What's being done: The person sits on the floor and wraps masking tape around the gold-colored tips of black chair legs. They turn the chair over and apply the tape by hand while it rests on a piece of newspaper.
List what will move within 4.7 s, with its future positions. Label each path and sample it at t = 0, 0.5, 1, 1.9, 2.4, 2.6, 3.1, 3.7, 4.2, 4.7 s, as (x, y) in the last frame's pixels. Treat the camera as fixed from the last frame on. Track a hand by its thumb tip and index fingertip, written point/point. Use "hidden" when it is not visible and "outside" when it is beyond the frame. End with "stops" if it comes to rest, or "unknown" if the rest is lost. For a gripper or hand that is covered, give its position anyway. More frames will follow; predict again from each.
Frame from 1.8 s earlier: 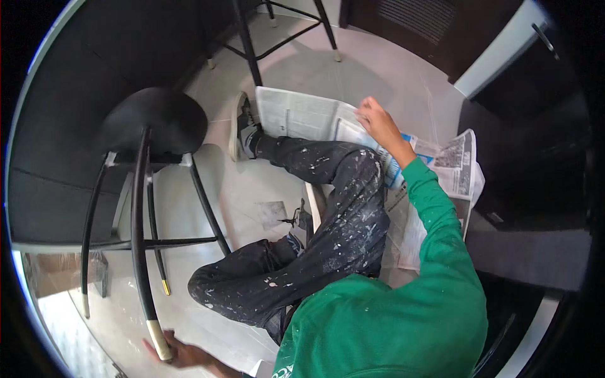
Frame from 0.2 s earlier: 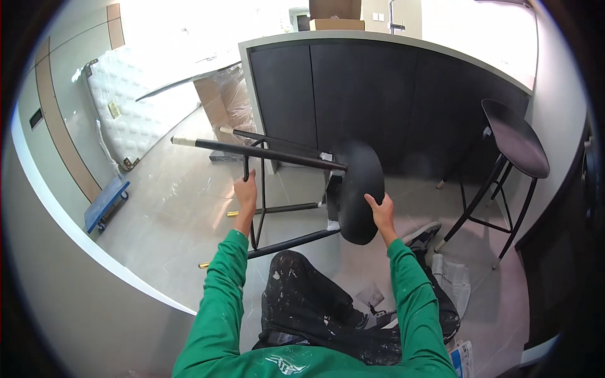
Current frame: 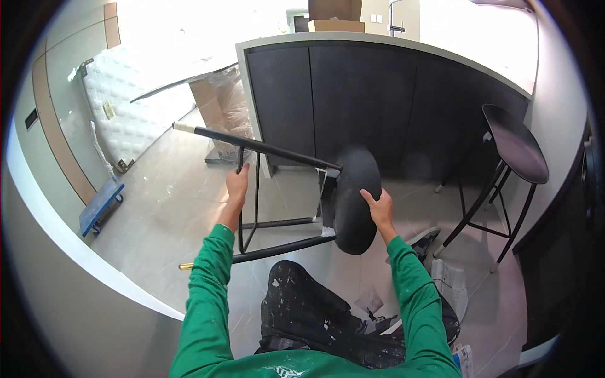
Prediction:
black bar chair with gold leg tips: (307, 194) (305, 210) (311, 218) (300, 229) (310, 199) (320, 197) (322, 207) (325, 207) (341, 209) (370, 208)
left hand: (246, 163)/(245, 177) (250, 157)/(251, 165) (261, 161)/(259, 168) (246, 253)/(238, 251) (249, 220)/(247, 225) (261, 217)/(256, 221) (269, 192)/(264, 189) (233, 184)/(223, 178) (226, 194)/(216, 209) (224, 206)/(224, 211)
right hand: (362, 190)/(369, 188) (359, 181)/(364, 184) (361, 179)/(365, 183) (341, 258)/(345, 257) (370, 193)/(371, 199) (385, 176)/(385, 184) (386, 167)/(390, 170) (379, 191)/(382, 187) (409, 193)/(411, 188) (440, 226)/(441, 220)

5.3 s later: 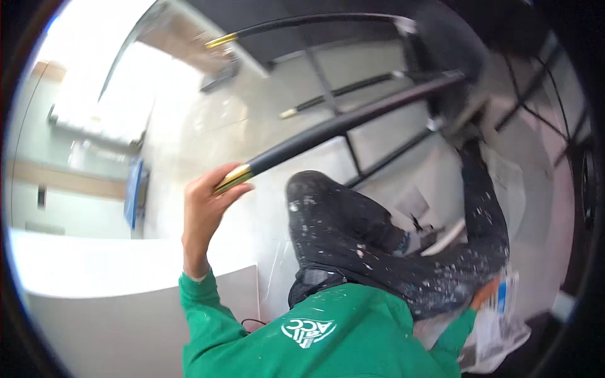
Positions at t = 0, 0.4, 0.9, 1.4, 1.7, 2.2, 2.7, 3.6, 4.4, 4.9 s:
black bar chair with gold leg tips: (388, 99) (351, 107) (365, 113) (363, 108) stops
roll of cream masking tape: hidden (540, 258) (457, 205) (352, 233) (303, 232) (276, 239) (272, 248) (290, 258) stops
left hand: (242, 184)/(235, 171) (260, 194)/(237, 190) (278, 210)/(280, 217) (315, 227)/(323, 185) (281, 224)/(273, 207) (249, 233)/(253, 201) (236, 208)/(229, 206) (251, 201)/(242, 199) (248, 202)/(236, 201) (249, 201)/(237, 201)
right hand: (490, 275)/(494, 271) (535, 264)/(536, 261) (463, 252)/(460, 228) (353, 271)/(356, 253) (308, 271)/(312, 249) unknown

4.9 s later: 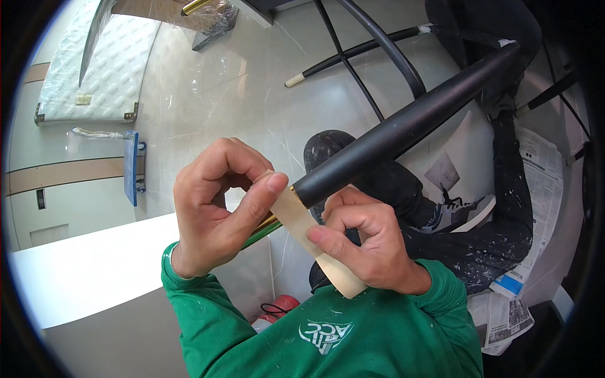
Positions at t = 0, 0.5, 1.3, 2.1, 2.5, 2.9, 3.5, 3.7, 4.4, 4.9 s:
black bar chair with gold leg tips: (427, 76) (427, 76) (427, 76) (427, 76) (412, 65) (416, 72) (395, 126) (392, 128) (429, 66) (429, 66)
roll of cream masking tape: (340, 266) (341, 265) (342, 266) (332, 258) (333, 250) (334, 252) (321, 238) (319, 234) (299, 194) (307, 165)
left hand: (280, 179)/(260, 179) (280, 180)/(263, 179) (273, 176)/(258, 180) (291, 174)/(279, 180) (302, 180)/(306, 186) (285, 222)/(287, 179) (272, 202)/(261, 185) (271, 202)/(260, 183) (301, 197)/(298, 145) (308, 142)/(312, 116)
right hand: (311, 237)/(329, 248) (313, 237)/(330, 248) (311, 238)/(330, 250) (314, 227)/(335, 239) (319, 222)/(335, 233) (311, 220)/(334, 230) (293, 219)/(308, 214) (290, 213)/(302, 205) (306, 211)/(308, 190) (435, 180)/(441, 171)

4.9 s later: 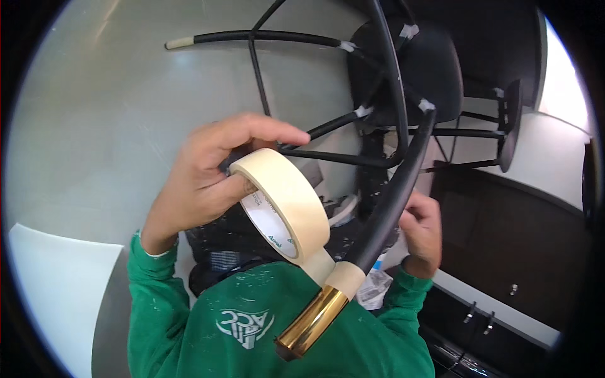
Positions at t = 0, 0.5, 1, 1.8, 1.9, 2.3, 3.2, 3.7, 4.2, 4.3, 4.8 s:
black bar chair with gold leg tips: (383, 109) (383, 109) (383, 109) (383, 109) (383, 109) (383, 109) (366, 120) (400, 138) (447, 175) stops
roll of cream masking tape: (280, 205) (333, 210) (337, 201) (343, 187) (318, 185) (355, 236) (439, 303) (343, 315) (252, 248) (238, 221) (401, 327)
left hand: (279, 171)/(295, 137) (341, 133)/(367, 44) (319, 95)/(371, 22) (338, 270)/(359, 240) (341, 276)/(360, 241) (347, 272)/(372, 233) (345, 285)/(358, 274) (328, 258)/(334, 227) (223, 229)/(247, 202) (208, 210)/(232, 179) (384, 298)/(507, 211)
right hand: (393, 221)/(386, 209) (415, 343)/(369, 193) outside/(384, 343) (401, 245)/(376, 225) (377, 191)/(329, 202) (386, 141)/(375, 179) outside/(446, 372) (337, 358)/(324, 344) (338, 308)/(338, 265) (380, 277)/(389, 244) (420, 368)/(509, 229)

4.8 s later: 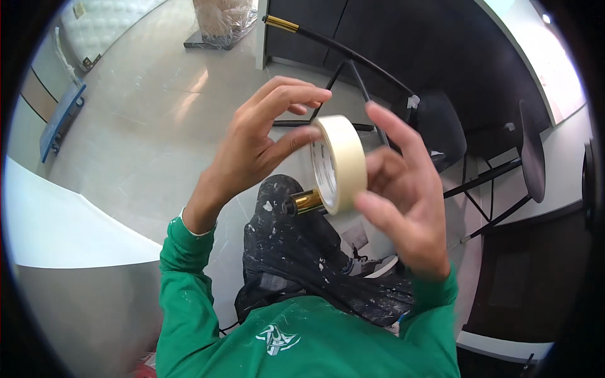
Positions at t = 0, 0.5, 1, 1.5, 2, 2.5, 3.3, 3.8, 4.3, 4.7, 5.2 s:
black bar chair with gold leg tips: (397, 123) (399, 146) (389, 142) (389, 142) (391, 145) (377, 140) (376, 139) (361, 133) (361, 133) (335, 125) (346, 135)
roll of cream masking tape: (337, 164) (330, 245) (300, 228) (308, 152) (317, 239) (281, 155) (297, 245) (260, 165) (295, 143) (325, 155) (344, 224)
left hand: (315, 131)/(323, 97) (275, 201)/(313, 186) (291, 205)/(300, 188) (295, 127)/(293, 94) (301, 230)/(306, 193) (274, 137)/(284, 107) (300, 235)/(299, 191) (281, 150)/(300, 83) (251, 158)/(268, 137) (311, 242)/(296, 191) (320, 249)/(305, 204)
right hand: (362, 199)/(369, 115) (329, 278)/(338, 236) (363, 254)/(353, 223) (313, 164)/(320, 97) (311, 290)/(335, 236) (300, 166)/(303, 118) (329, 289)/(314, 243) (283, 176)/(289, 113) (305, 175)/(334, 74) (336, 139)/(360, 83) (342, 167)/(337, 223)

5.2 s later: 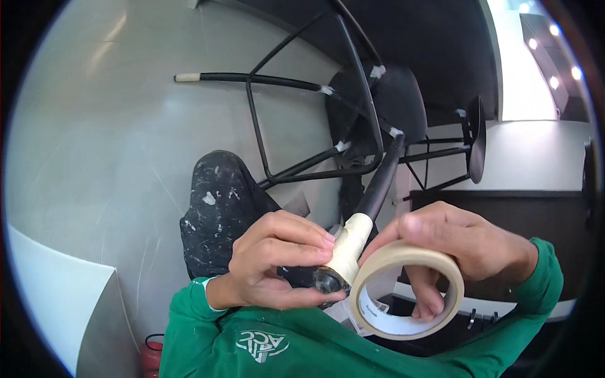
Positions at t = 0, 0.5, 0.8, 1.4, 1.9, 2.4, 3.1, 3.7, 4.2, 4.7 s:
black bar chair with gold leg tips: (354, 128) (359, 123) (370, 127) (402, 143) (413, 151) (432, 172) (441, 221) (429, 233) (416, 235) (405, 233)
roll of cream masking tape: (406, 291) (406, 307) (406, 306) (381, 308) (374, 308) (353, 304) (333, 309) (340, 315) (311, 301) (313, 300)
left hand: (340, 293)/(327, 254) (340, 301)/(329, 259) (337, 295)/(327, 254) (322, 288)/(322, 253) (320, 291)/(316, 252) (317, 295)/(310, 249) (305, 276)/(306, 232) (302, 280)/(311, 241) (304, 279)/(314, 236) (315, 290)/(310, 223)
right hand: (406, 217)/(367, 268) (369, 272)/(362, 278) (366, 290)/(360, 295) (355, 287)/(339, 296) (348, 288)/(334, 297) (331, 291)/(320, 292) (325, 287)/(313, 289) (329, 291)/(321, 296) (302, 279)/(299, 281) (309, 277)/(305, 282)

